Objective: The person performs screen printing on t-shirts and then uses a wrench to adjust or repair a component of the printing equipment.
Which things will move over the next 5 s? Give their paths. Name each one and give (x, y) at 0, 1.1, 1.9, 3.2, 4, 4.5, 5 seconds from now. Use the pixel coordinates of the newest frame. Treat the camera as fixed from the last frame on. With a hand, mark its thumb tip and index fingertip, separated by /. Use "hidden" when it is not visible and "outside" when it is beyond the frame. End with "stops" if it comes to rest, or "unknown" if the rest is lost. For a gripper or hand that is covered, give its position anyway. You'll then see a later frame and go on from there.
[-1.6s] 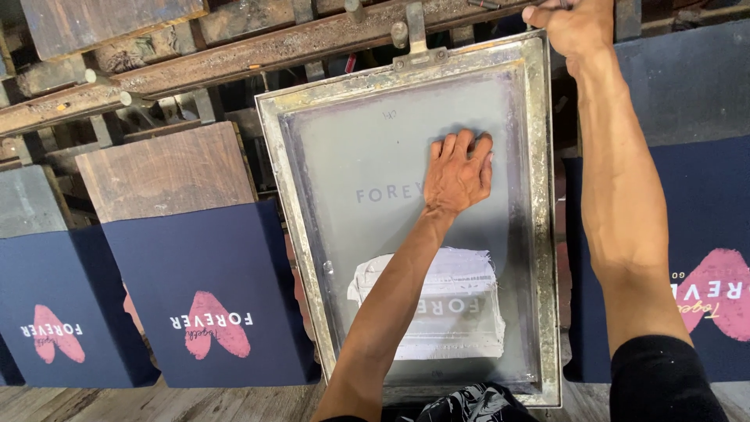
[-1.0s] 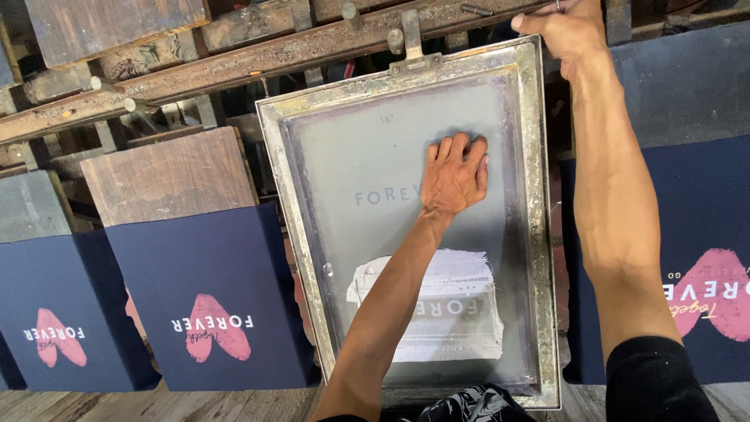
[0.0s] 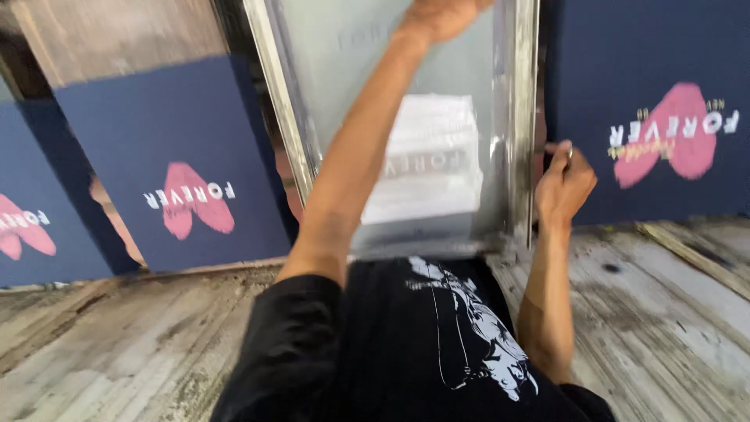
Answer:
metal screen printing frame: (404, 100) (410, 130) (417, 146) (409, 81) stops
small silver wrench: (568, 156) (543, 214) (546, 164) outside outside outside outside
right hand: (568, 145)/(549, 144) (542, 203)/(534, 223) (532, 161)/(537, 168) outside outside outside outside

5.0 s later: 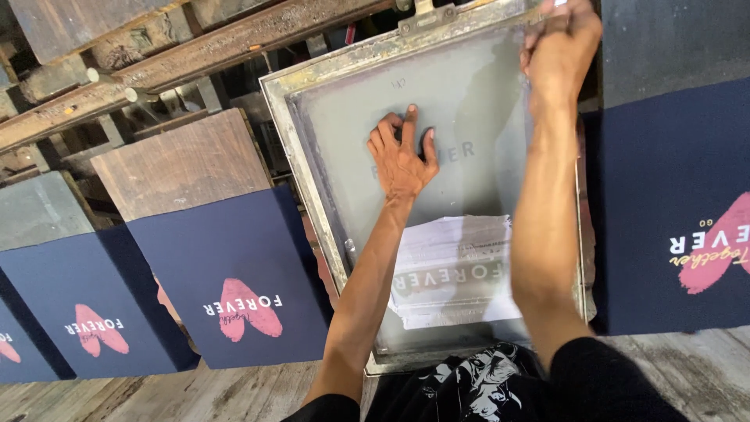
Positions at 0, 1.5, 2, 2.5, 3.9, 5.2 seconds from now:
small silver wrench: (559, 4) (436, 16) (418, 66) (427, 41) (502, 66) (517, 152)
T-shaped metal bracket: (425, 16) (425, 16) (403, 64) (404, 69) (477, 85) (439, 161)
left hand: (429, 130)/(413, 108) (432, 126)/(418, 104) (433, 128)/(417, 105) (431, 132)/(417, 108) (377, 175)/(363, 149) (426, 172)/(426, 179)
right hand: (562, 12)/(540, 13) outside/(465, 2) (438, 79)/(451, 88) (408, 55)/(430, 71) (487, 78)/(500, 77) (464, 150)/(481, 141)

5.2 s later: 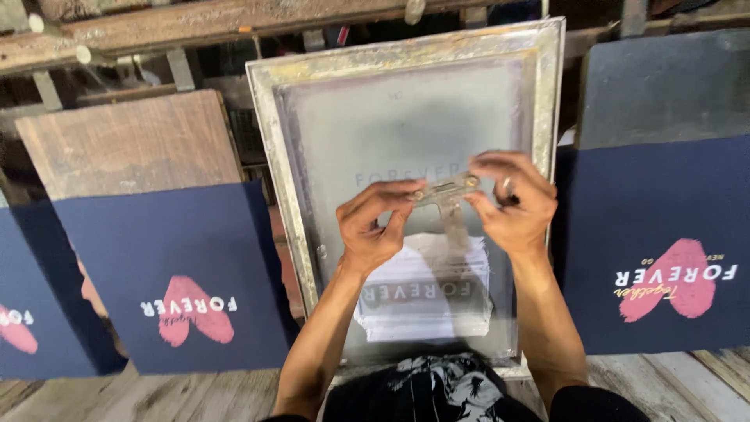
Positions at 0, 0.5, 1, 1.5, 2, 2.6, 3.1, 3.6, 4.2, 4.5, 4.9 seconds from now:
small silver wrench: (507, 188) (502, 158) (650, 96) (426, 311) outside outside outside outside outside outside outside
T-shaped metal bracket: (446, 195) (455, 165) (601, 85) (366, 302) outside outside outside outside (567, 406) outside (542, 415)
left hand: (420, 196)/(419, 203) (428, 179)/(422, 164) (434, 181)/(437, 155) (334, 316)/(376, 280) outside outside outside outside (593, 417)/(573, 411) outside (569, 421)/outside
right hand: (457, 178)/(474, 171) (488, 150)/(493, 154) (619, 97)/(611, 114) (442, 321)/(420, 329) outside outside outside outside (651, 417)/(645, 399) outside (574, 387)/(581, 386)

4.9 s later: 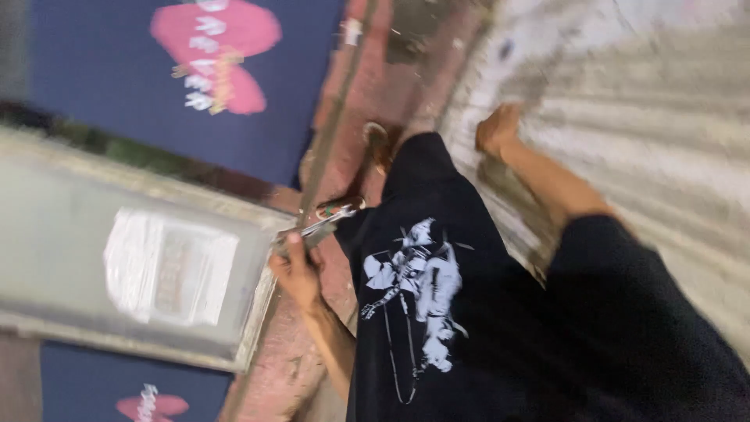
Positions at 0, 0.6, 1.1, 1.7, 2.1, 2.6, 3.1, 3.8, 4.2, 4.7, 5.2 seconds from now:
small silver wrench: (326, 222) (291, 254) (262, 286) (280, 287) (273, 293) (247, 317) (242, 321) (264, 294) (252, 278) (383, 39) outside
T-shaped metal bracket: (299, 240) (260, 289) (235, 316) (252, 320) (242, 333) (236, 346) (241, 340) (265, 311) (260, 270) (401, 10) outside
left hand: (295, 229)/(305, 236) (260, 286)/(275, 291) (231, 324)/(242, 313) (243, 316)/(239, 305) (229, 333)/(233, 322) (223, 345)/(221, 333) (225, 351)/(211, 338) outside/(193, 348) (274, 364)/(295, 321) (392, 261)/(391, 262) outside
right hand: (477, 137)/(490, 125) (299, 257)/(301, 256) (266, 285)/(275, 289) (278, 287)/(286, 289) (273, 293)/(285, 295) (247, 317)/(253, 320) (238, 323)/(250, 323) (268, 311)/(280, 299) (258, 283)/(274, 280) (396, 62)/(403, 50) outside

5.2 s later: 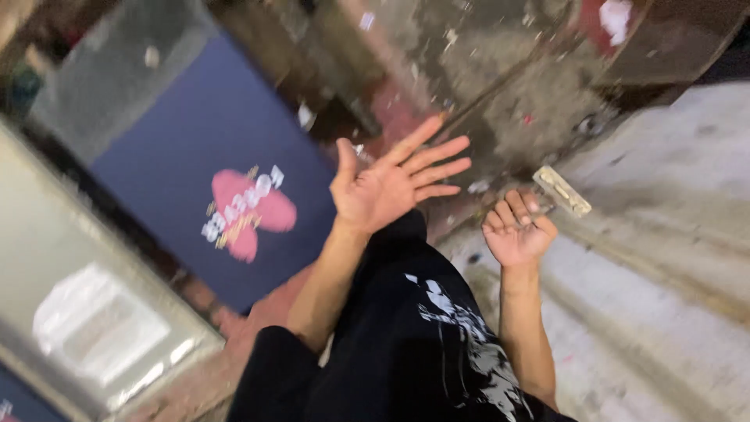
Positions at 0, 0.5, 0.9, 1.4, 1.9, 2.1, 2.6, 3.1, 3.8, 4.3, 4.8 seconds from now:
small silver wrench: (533, 215) outside outside outside hidden outside outside hidden hidden outside outside
T-shaped metal bracket: (560, 192) (597, 12) outside outside outside outside outside outside outside outside outside
left hand: (335, 145)/(438, 121) outside outside outside outside outside outside outside outside outside outside
right hand: (531, 215)/(538, 209) (580, 10)/(576, 22) outside outside outside outside outside outside outside outside outside

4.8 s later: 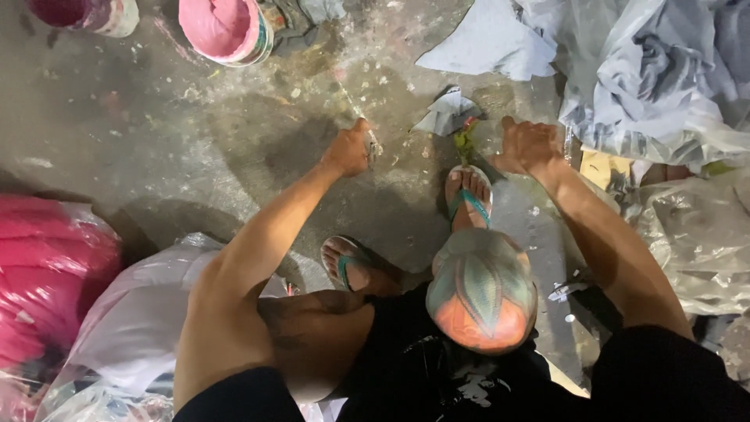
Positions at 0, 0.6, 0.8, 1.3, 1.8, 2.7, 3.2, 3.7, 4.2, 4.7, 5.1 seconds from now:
T-shaped metal bracket: (371, 145) (372, 140) (369, 132) (388, 116) (429, 108) (420, 118) (412, 137) (403, 110) (417, 93) (424, 95) (435, 92)
clear plastic bottle with red cap: (486, 141) (490, 137) (504, 137) (596, 124) (607, 139) stops
small grey rag: (448, 113) (448, 113) (448, 113) (448, 113) (448, 113) (450, 56) (419, 87) (432, 90) (473, 94) (465, 74) (461, 86)
left hand: (361, 148)/(367, 133) (359, 142)/(367, 126) (361, 136)/(366, 117) (377, 121)/(375, 88) (419, 112)/(417, 64) (407, 119)/(404, 29) (395, 128)/(401, 47) (383, 110)/(386, 31) (401, 94)/(392, 0) (405, 95)/(408, 4) (414, 95)/(431, 16)
right hand: (502, 157)/(515, 135) (495, 163)/(514, 138) (503, 164)/(520, 121) (575, 126)/(656, 124) (470, 133)/(490, 118) (456, 86)/(468, 72) (442, 103)/(443, 85) (438, 105)/(454, 87) (522, 104)/(480, 82) (500, 80)/(480, 87) (473, 77)/(473, 57)

